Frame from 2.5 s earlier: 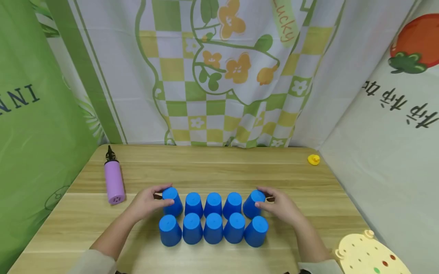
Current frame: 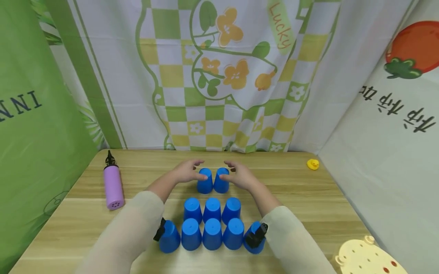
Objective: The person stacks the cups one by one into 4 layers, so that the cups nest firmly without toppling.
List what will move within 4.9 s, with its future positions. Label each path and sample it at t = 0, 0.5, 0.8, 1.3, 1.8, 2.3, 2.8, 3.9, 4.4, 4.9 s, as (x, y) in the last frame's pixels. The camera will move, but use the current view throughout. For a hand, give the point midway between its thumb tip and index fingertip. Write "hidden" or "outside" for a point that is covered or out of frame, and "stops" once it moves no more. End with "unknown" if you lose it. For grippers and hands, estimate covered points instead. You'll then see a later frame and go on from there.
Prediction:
blue plastic cup: (193, 209) (193, 209) (193, 209) (193, 208) (186, 188) (187, 180) stops
blue plastic cup: (232, 209) (232, 209) (232, 209) (232, 208) (232, 209) (231, 209) (232, 209) (239, 177) (238, 181) (237, 182)
left hand: (209, 168) (196, 177) (196, 193) (198, 202) (189, 179) (192, 170) (192, 172) (169, 193) (167, 216) (170, 223)
right hand: (225, 168) (233, 180) (234, 194) (234, 202) (234, 202) (234, 202) (234, 202) (244, 168) (242, 171) (241, 172)

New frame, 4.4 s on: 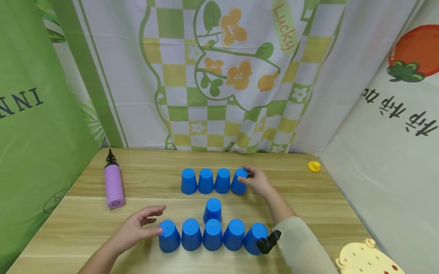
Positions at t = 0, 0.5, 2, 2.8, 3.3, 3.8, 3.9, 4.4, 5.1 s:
blue plastic cup: (169, 236) (169, 236) (168, 235) (180, 182) (198, 165) stops
blue plastic cup: (256, 238) (256, 238) (256, 237) (249, 185) (238, 166) (233, 164) stops
left hand: (168, 216) (171, 223) (172, 222) (185, 172) (203, 154) (206, 152) (206, 153) (203, 153) (192, 173)
right hand: (243, 172) (242, 172) (259, 226) (252, 175) (241, 157) (236, 155) (236, 155) (239, 154) (249, 168)

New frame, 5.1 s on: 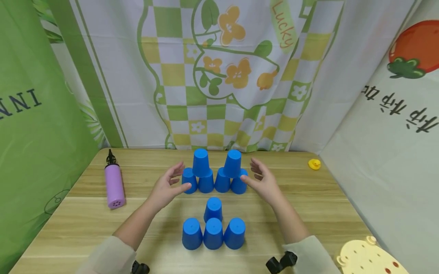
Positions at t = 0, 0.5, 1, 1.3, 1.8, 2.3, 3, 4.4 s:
blue plastic cup: (235, 234) (235, 234) (235, 234) (235, 233) (236, 228) (239, 199) (220, 151) (214, 162)
left hand: (191, 172) (195, 200) (200, 221) stops
right hand: (249, 167) (241, 194) (235, 218) (234, 223) (236, 218) (240, 190) (222, 142) (213, 153)

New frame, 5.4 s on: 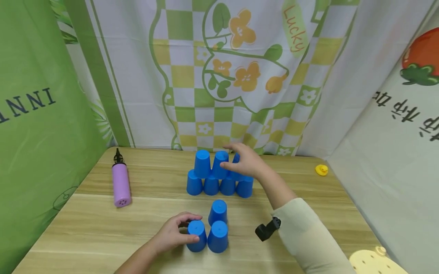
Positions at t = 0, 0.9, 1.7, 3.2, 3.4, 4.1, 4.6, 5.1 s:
blue plastic cup: (196, 236) (196, 235) (196, 235) (208, 147) (212, 145) stops
blue plastic cup: (218, 237) (218, 237) (219, 237) (239, 150) (238, 146) stops
left hand: (204, 225) (205, 225) (203, 224) (215, 135) (218, 132) (221, 131) (216, 132) (201, 142)
right hand: (225, 156) (229, 208) (221, 227) (242, 141) (240, 137) (238, 135) (242, 134) (244, 141)

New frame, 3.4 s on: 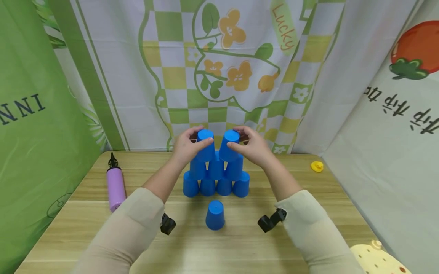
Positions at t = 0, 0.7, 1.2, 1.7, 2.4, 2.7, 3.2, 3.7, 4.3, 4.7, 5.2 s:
blue plastic cup: (215, 215) (215, 215) (215, 215) (215, 215) (215, 215) (215, 215) (214, 215) (214, 215) (222, 193) (227, 162) (224, 126)
left hand: (212, 132) (215, 131) (209, 133) (195, 143) (191, 169) (192, 173) stops
right hand: (233, 136) (232, 135) (235, 133) (238, 141) (227, 176) (222, 191) (219, 205) (218, 206) (228, 183) (234, 150) (230, 114)

